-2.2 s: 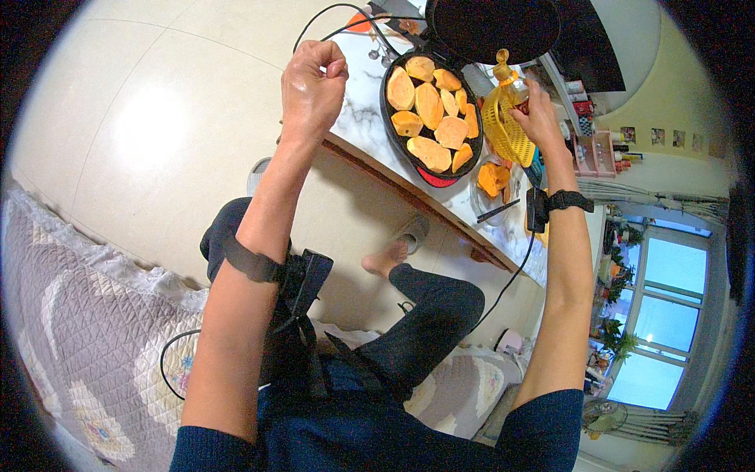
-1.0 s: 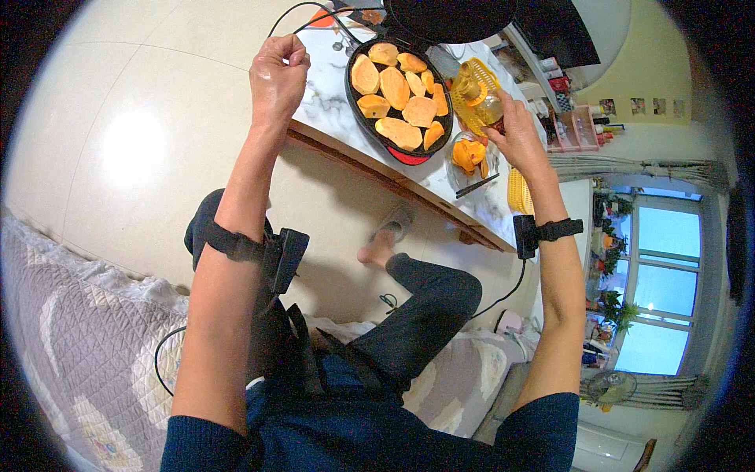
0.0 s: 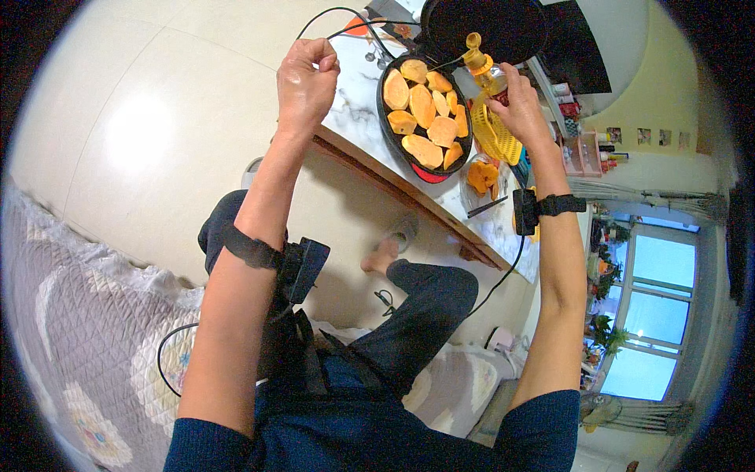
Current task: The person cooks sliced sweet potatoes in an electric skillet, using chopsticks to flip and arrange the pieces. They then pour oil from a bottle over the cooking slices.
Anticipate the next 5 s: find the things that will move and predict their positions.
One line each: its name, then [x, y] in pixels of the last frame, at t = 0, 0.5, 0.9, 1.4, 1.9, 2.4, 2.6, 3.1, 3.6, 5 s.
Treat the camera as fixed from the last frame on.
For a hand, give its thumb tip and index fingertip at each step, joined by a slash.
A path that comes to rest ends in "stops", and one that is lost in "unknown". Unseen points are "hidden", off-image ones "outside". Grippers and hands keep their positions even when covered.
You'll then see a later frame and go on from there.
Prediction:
oil bottle with yellow flip cap: [490, 79] [483, 89] [491, 131] [511, 166] [503, 165] [498, 152] [497, 150] [497, 149] [512, 162] [514, 134]
left hand: [326, 63]/[327, 68] [326, 61]/[326, 67] [325, 63]/[321, 67] [329, 60]/[324, 70] [330, 62]/[323, 71] [333, 62]/[322, 71] [332, 61]/[323, 72] [332, 60]/[334, 65] [334, 60]/[335, 64] [346, 65]/[331, 75]
right hand: [491, 99]/[503, 64] [485, 109]/[496, 72] [495, 151]/[510, 115] [510, 188]/[525, 156] [504, 187]/[519, 155] [500, 175]/[515, 141] [499, 171]/[514, 137] [499, 172]/[514, 136] [514, 182]/[528, 150] [516, 153]/[528, 125]

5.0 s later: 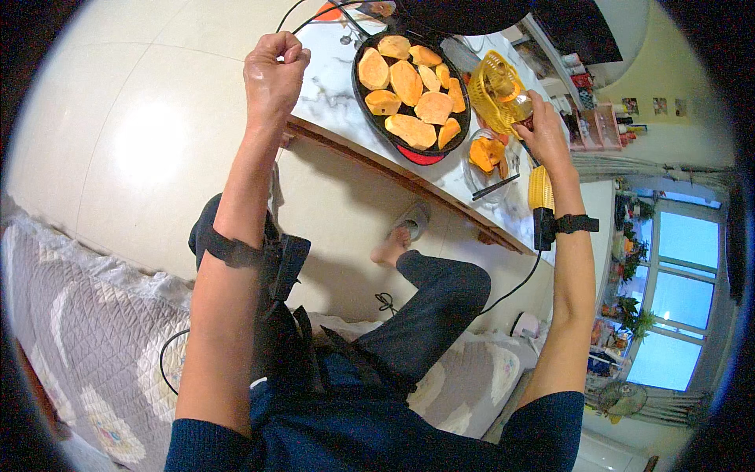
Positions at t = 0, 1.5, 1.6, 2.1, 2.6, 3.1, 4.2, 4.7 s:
oil bottle with yellow flip cap: [516, 104] [527, 111] [526, 105] [507, 68] [487, 53] [498, 59] [451, 41] [464, 65]
left hand: [305, 51]/[288, 65] [338, 62]/[321, 69] [337, 63]/[322, 70] [329, 64]/[315, 69] [325, 63]/[309, 67] [324, 64]/[314, 67] [320, 59]/[305, 65] [314, 56]/[300, 62]
right hand: [520, 125]/[530, 92] [529, 133]/[541, 103] [527, 126]/[539, 96] [508, 86]/[517, 56] [490, 71]/[499, 41] [500, 76]/[510, 48] [456, 61]/[461, 26] [470, 87]/[476, 48]

